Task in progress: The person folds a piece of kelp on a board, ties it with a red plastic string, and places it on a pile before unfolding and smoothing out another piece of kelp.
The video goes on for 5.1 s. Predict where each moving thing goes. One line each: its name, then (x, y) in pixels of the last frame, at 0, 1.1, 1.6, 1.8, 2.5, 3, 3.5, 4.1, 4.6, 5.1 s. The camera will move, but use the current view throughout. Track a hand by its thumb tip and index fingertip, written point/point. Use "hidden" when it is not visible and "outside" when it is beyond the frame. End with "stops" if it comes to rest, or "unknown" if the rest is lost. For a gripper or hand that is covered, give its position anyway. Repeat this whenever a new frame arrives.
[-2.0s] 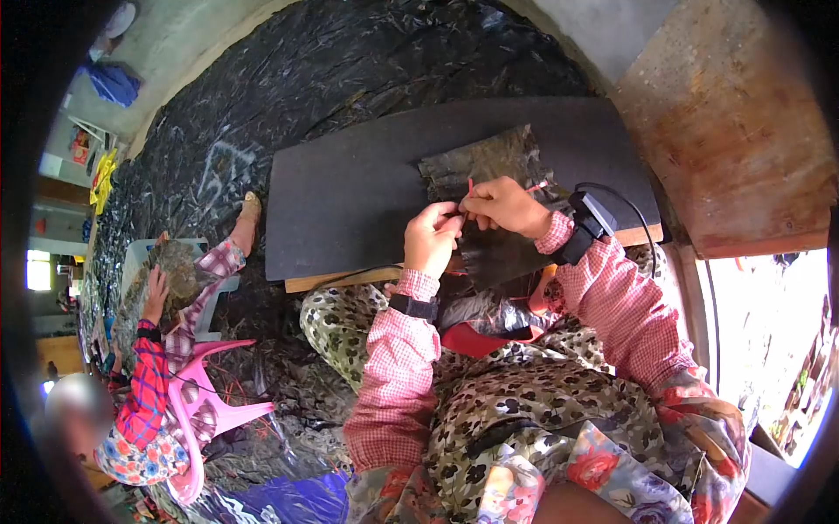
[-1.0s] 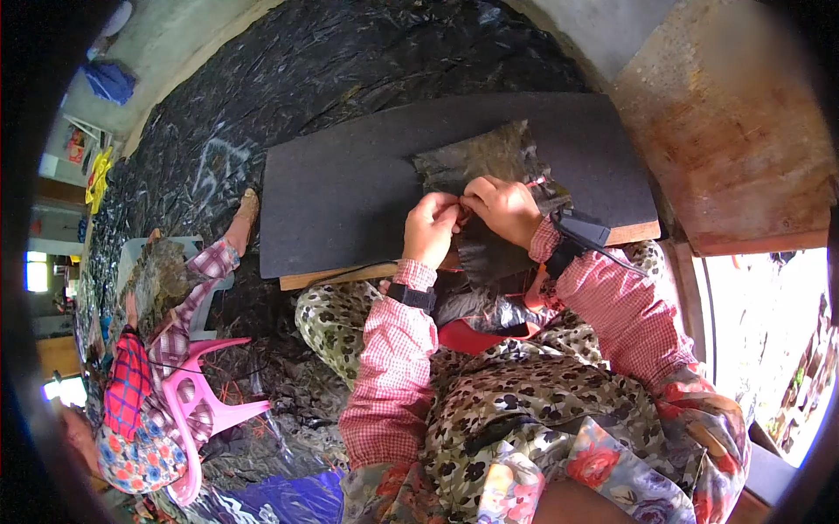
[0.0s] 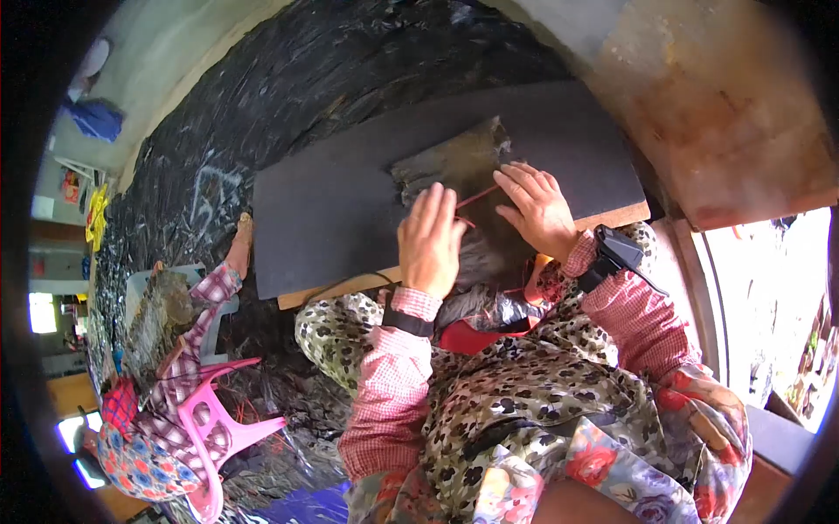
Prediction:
left hand: (462, 226)/(448, 192) (444, 341)/(437, 321) (450, 265)/(445, 272) (445, 268)/(444, 266) (519, 232)/(510, 219) (490, 224)/(485, 218) (498, 229)/(494, 219) (498, 233)/(499, 225) (497, 238)/(498, 225) (482, 219)/(475, 213)
right hand: (502, 211)/(500, 178) (497, 203)/(494, 181) (567, 243)/(558, 245) (544, 242)/(529, 251) (538, 222)/(540, 222) (532, 227)/(527, 233) (521, 243)/(517, 247) (529, 247)/(526, 251) (550, 235)/(539, 237) (527, 237)/(523, 246)

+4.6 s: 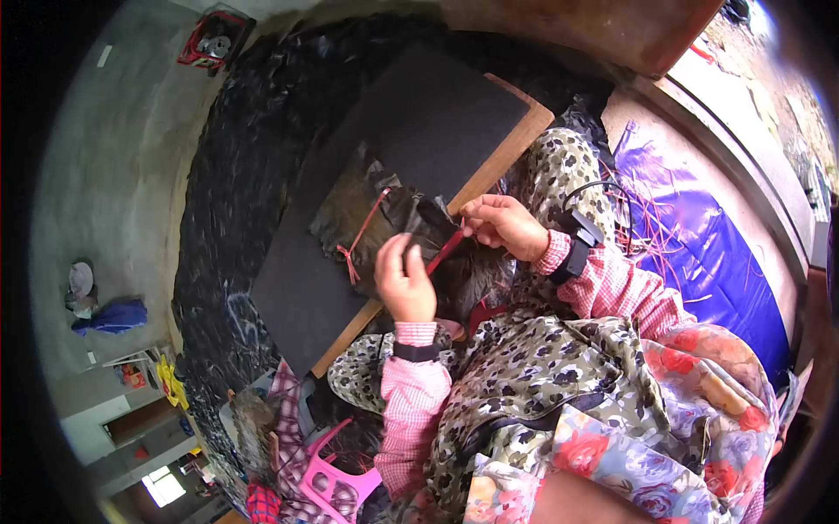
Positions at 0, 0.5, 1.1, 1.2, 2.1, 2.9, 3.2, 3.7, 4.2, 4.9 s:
folded kelp bundle tied with red string: (374, 217) (378, 222) (384, 224) (386, 225) (387, 222) (387, 225) (385, 226) (388, 240) (371, 268) (359, 269)
left hand: (415, 249)/(407, 237) (390, 242)/(386, 237) (406, 282)/(399, 274) (388, 296)/(375, 294) (390, 292)/(398, 289) (379, 285)/(382, 278) (399, 290)/(391, 281) (439, 292)/(453, 273) (378, 323)/(364, 316) (340, 305)/(324, 304)
right hand: (471, 206)/(463, 214) (453, 221)/(457, 231) (457, 231)/(464, 233) (468, 217)/(476, 211) (489, 221)/(489, 224) (475, 218)/(470, 236) (442, 217)/(438, 232) (442, 262)/(438, 271) (379, 186)/(388, 173) (378, 239)/(361, 214)

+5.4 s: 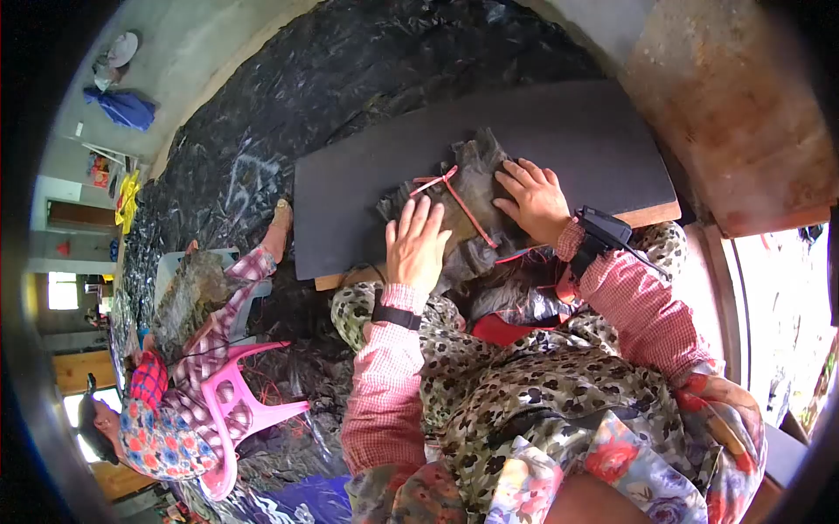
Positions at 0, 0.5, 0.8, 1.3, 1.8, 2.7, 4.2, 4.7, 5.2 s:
folded kelp bundle tied with red string: (459, 212) (460, 209) (463, 211) (464, 211) (467, 209) (459, 213) (420, 220) (200, 293) outside
left hand: (443, 232)/(435, 206) (435, 230)/(421, 205) (392, 256)/(373, 247) (417, 247)/(430, 243) (434, 266)/(441, 261) (413, 269)/(439, 272) (361, 249)/(363, 228) (157, 314)/(156, 307) outside
right hand: (500, 202)/(501, 173) (476, 181)/(473, 159) (513, 176)/(512, 165) (505, 248)/(484, 270) (492, 244)/(482, 271) (442, 267)/(437, 262) (498, 282)/(490, 287) (506, 289)/(502, 291) (494, 300)/(490, 302)

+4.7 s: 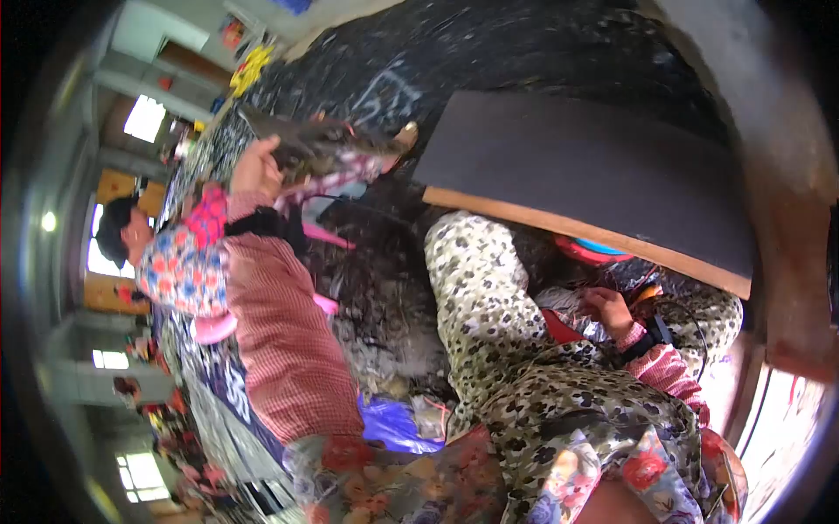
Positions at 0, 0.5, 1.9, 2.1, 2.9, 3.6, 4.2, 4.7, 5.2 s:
folded kelp bundle tied with red string: (321, 147) (315, 433) (440, 417) (444, 413) (428, 416) (416, 416) (431, 421) stops
left hand: (271, 139)/(274, 133) (289, 461)/(276, 440) (410, 424)/(407, 420) (419, 417)/(414, 414) (469, 411)/(465, 409) (466, 403)/(458, 391) (474, 441)/(460, 436) (473, 460)/(473, 461) (417, 405)/(429, 406)
right hand: (590, 293)/(584, 294) (575, 296)/(569, 297) (597, 314)/(595, 318) (600, 314)/(600, 315) (594, 316)/(598, 315) (594, 316)/(598, 313) (590, 305)/(593, 307) (588, 298)/(589, 301) (579, 299)/(579, 303)

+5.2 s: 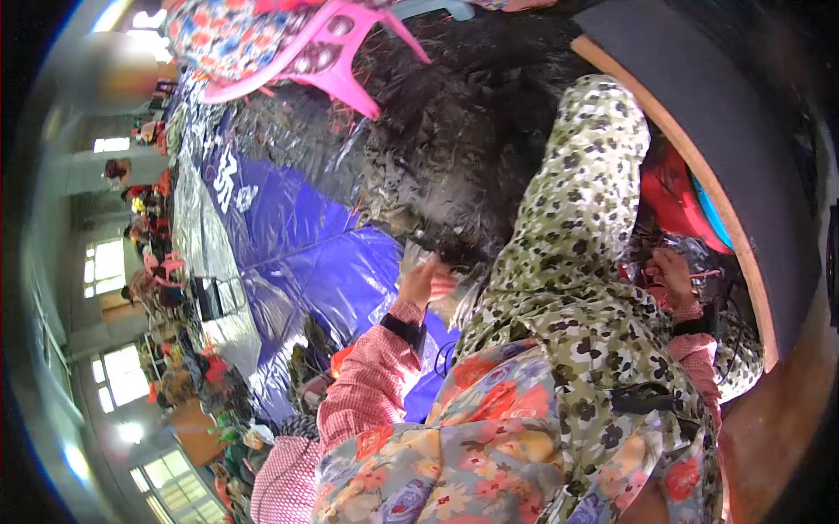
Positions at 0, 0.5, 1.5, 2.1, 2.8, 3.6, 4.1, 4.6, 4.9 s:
long kelp sheet: hidden (472, 154) (468, 102) outside (757, 48) (830, 222) (825, 288) hidden (759, 202)
left hand: (437, 262)/(448, 269) (507, 162)/(514, 173) (409, 106)/(414, 98) outside unknown
right hand: (656, 253)/(651, 256) (664, 290)/(659, 292) (670, 299)/(665, 301) (687, 268)/(680, 264) unknown

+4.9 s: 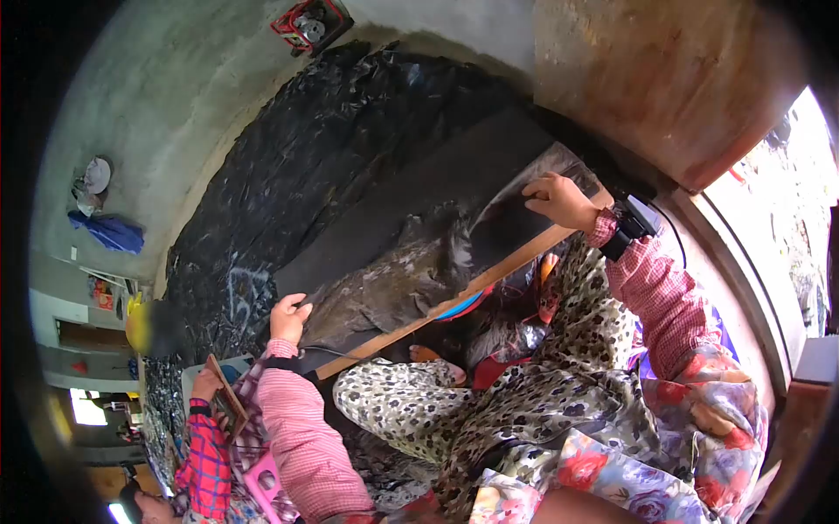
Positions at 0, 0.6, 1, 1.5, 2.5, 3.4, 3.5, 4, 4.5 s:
long kelp sheet: (419, 269) (422, 256) (416, 265) (454, 236) (478, 231) stops
left hand: (309, 306)/(304, 296) (455, 308)/(441, 284) (421, 291)/(418, 285) (433, 305)/(434, 283) (427, 313)/(436, 291) stops
right hand: (533, 204)/(529, 191) (554, 179)/(549, 154) (545, 149)/(550, 147) (577, 165)/(577, 163) (590, 161)/(600, 162) (579, 154)/(569, 147) (586, 148)/(579, 141) (610, 169)/(612, 168) (548, 119)/(550, 117)

